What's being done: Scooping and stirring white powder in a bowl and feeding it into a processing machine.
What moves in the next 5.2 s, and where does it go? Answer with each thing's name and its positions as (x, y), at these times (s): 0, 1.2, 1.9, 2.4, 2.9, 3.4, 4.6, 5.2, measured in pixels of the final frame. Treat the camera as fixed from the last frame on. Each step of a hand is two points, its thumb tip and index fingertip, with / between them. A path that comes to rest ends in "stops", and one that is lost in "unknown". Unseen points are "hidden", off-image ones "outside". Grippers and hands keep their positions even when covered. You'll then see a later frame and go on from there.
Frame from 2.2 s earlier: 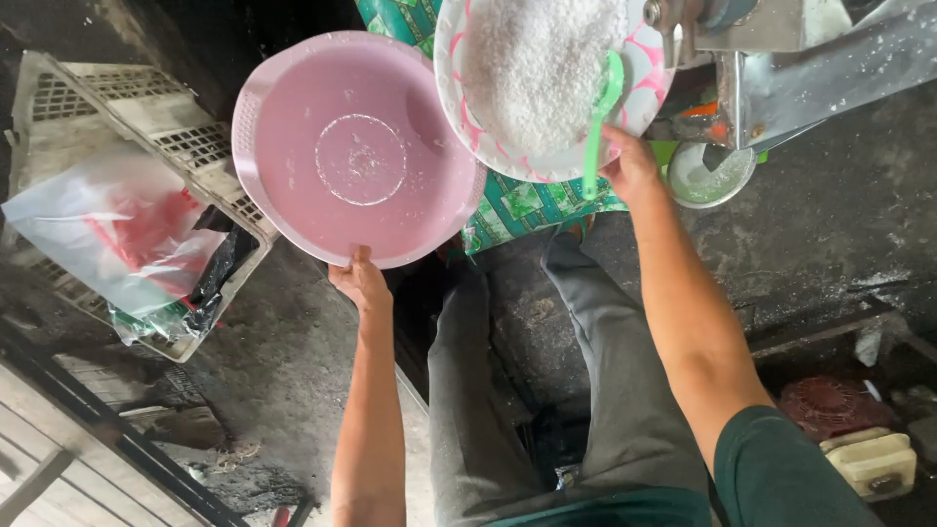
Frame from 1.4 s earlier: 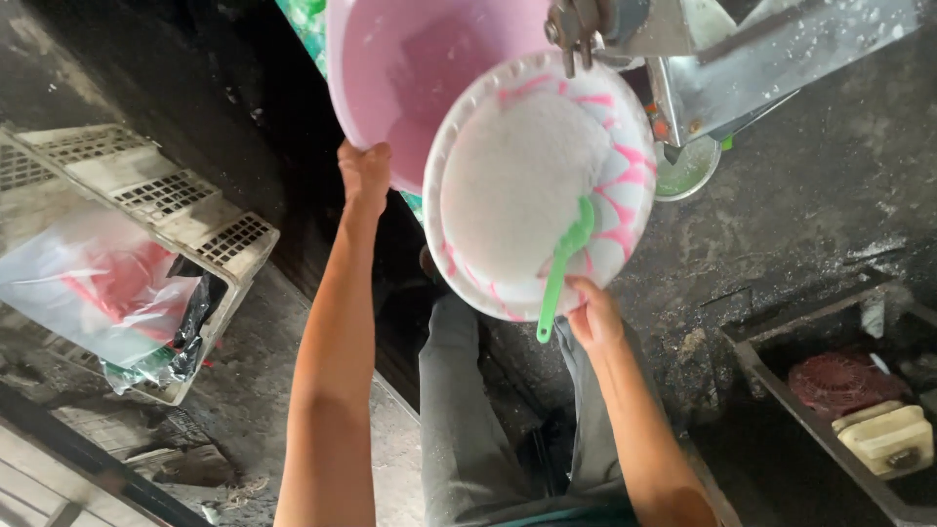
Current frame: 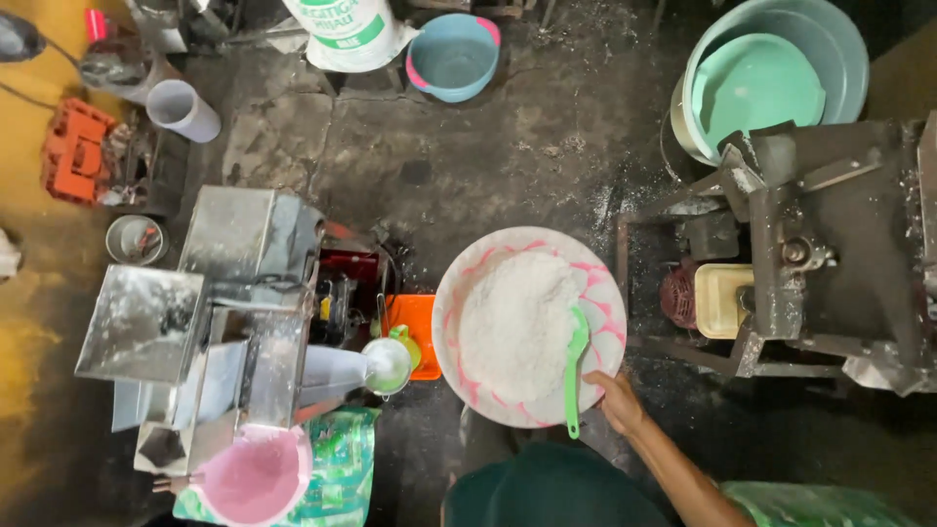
white bowl with pink flower pattern: (529, 326) outside outside outside outside outside outside outside
green plastic spoon: (575, 366) outside outside outside outside outside outside outside
right hand: (583, 374)/(582, 376) outside outside outside outside outside outside outside

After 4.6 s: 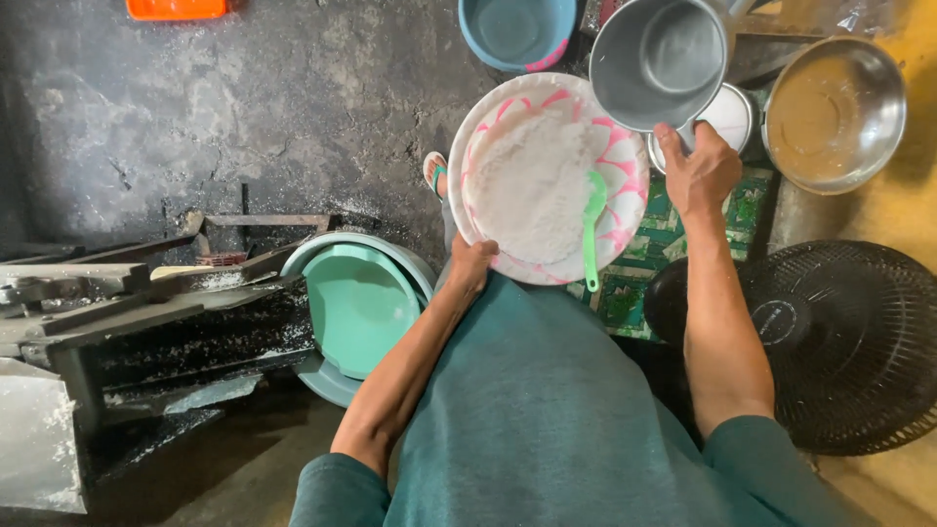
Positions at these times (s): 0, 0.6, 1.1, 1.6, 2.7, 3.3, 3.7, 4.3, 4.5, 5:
white bowl with pink flower pattern: (548, 179) (540, 185) (536, 186) (527, 195) (414, 28) outside outside outside outside outside
green plastic spoon: (593, 224) (595, 227) (588, 257) (576, 236) (472, 64) outside outside outside outside outside
gray water dipper with handle: (659, 64) (615, 106) (643, 186) (722, 224) (610, 163) hidden hidden hidden hidden hidden
left hand: (500, 247)/(480, 217) (499, 248)/(483, 217) (499, 258)/(478, 229) (489, 268)/(467, 239) (376, 127)/(361, 104) outside outside outside outside outside
right hand: (659, 130)/(686, 144) (622, 165)/(645, 187) (642, 238)/(664, 248) (687, 259)/(671, 276) (476, 58)/(484, 52) outside outside outside outside outside

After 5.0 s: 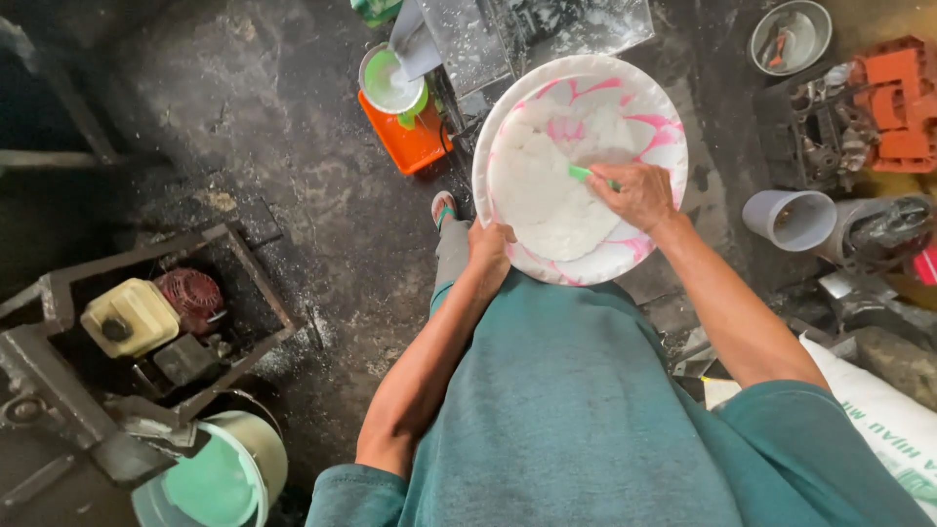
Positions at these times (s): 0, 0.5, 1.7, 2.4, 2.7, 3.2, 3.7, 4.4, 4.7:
white bowl with pink flower pattern: (580, 170) (587, 164) (591, 162) (598, 156) (599, 153) (599, 151) (580, 158) stops
green plastic spoon: (584, 174) (606, 177) (639, 102) (660, 134) (597, 184) (596, 211) (630, 194) outside (644, 124)
left hand: (515, 240)/(495, 205) (526, 238)/(503, 206) (535, 237)/(511, 206) (541, 235)/(515, 202) (546, 232)/(520, 199) (549, 234)/(529, 205) (535, 240)/(510, 210) (527, 250)/(515, 223) (529, 247)/(512, 216)
right hand: (595, 176)/(591, 169) (620, 181)/(614, 172) (691, 131)/(679, 120) (687, 177)/(681, 165) (617, 203)/(609, 189) (608, 220)/(599, 206) (649, 201)/(636, 183) (666, 16)/outside (697, 146)/(705, 160)

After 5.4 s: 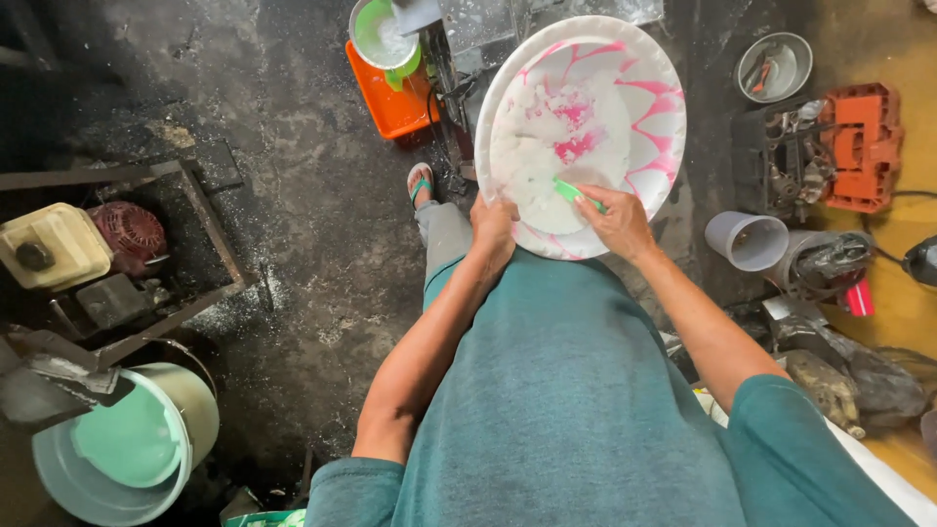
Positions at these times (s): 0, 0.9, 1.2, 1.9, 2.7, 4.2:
white bowl with pink flower pattern: (580, 138) (568, 145) (566, 144) (575, 141) (575, 140) (553, 145)
green plastic spoon: (570, 192) (669, 54) outside (628, 131) (631, 128) (663, 70)
left hand: (520, 217)/(496, 180) (510, 222)/(500, 197) (509, 223)/(500, 194) (524, 227)/(497, 188) (516, 222)/(490, 186) (499, 231)/(486, 183)
right hand: (577, 199)/(570, 185) (690, 68)/(678, 67) (660, 2)/outside (649, 177)/(648, 164) (679, 176)/(673, 168) (683, 90)/(677, 92)

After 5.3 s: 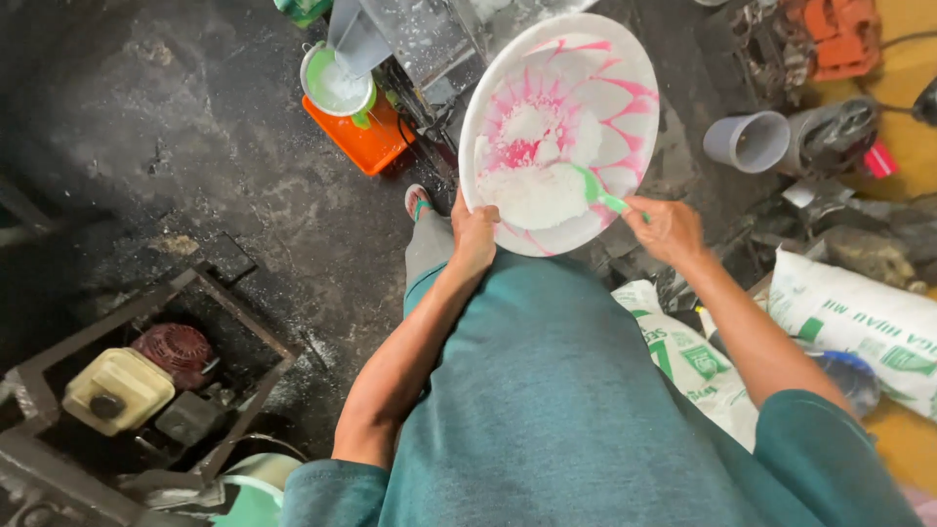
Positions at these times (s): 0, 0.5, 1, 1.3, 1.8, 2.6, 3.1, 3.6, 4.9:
white bowl with pink flower pattern: (559, 135) (572, 133) (582, 126) (562, 136) (532, 149) (357, 108) (246, 11) outside outside
green plastic spoon: (597, 190) (565, 221) (605, 184) (637, 136) outside outside (493, 1) outside outside
left hand: (500, 219)/(479, 172) (518, 218)/(493, 172) (522, 223)/(500, 179) (519, 237)/(494, 194) (515, 257)/(483, 229) (390, 231)/(347, 219) (264, 163)/(217, 127) (258, 32)/outside outside
right hand: (628, 212)/(621, 204) (584, 236)/(572, 220) (626, 196)/(613, 182) (665, 145)/(650, 133) outside outside (547, 35)/(548, 47) outside outside

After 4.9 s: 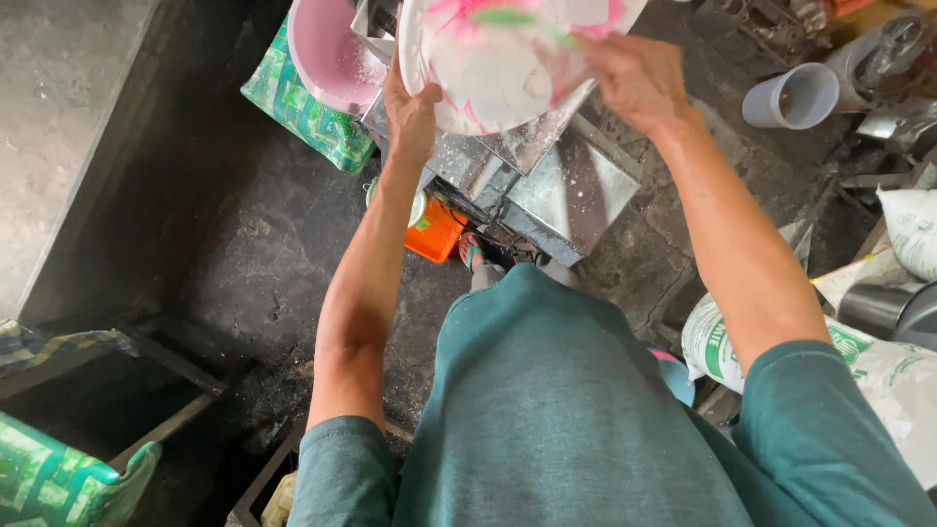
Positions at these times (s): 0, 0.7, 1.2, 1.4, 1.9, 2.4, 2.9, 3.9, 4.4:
white bowl with pink flower pattern: (505, 51) (527, 54) (522, 41) (512, 40) (535, 41) (578, 33) (364, 63) (347, 319) (350, 314)
green plastic spoon: (520, 21) (495, 51) (530, 62) (557, 37) (589, 53) (609, 56) (564, 73) (517, 102) (509, 109)
left hand: (442, 90)/(413, 32) (446, 75)/(433, 13) (442, 49)/(448, 3) (444, 46)/outside (450, 54)/(480, 1) (452, 56)/outside (331, 152)/(325, 162) (362, 373)/(345, 394) (367, 370)/(350, 386)
right hand: (615, 57)/(571, 42) (549, 60)/(530, 45) (580, 73)/(575, 77) (607, 56)/(598, 52) (603, 77)/(596, 62) (617, 78)/(609, 49) (611, 116)/(601, 106) (552, 120)/(554, 123) (549, 127)/(558, 141)

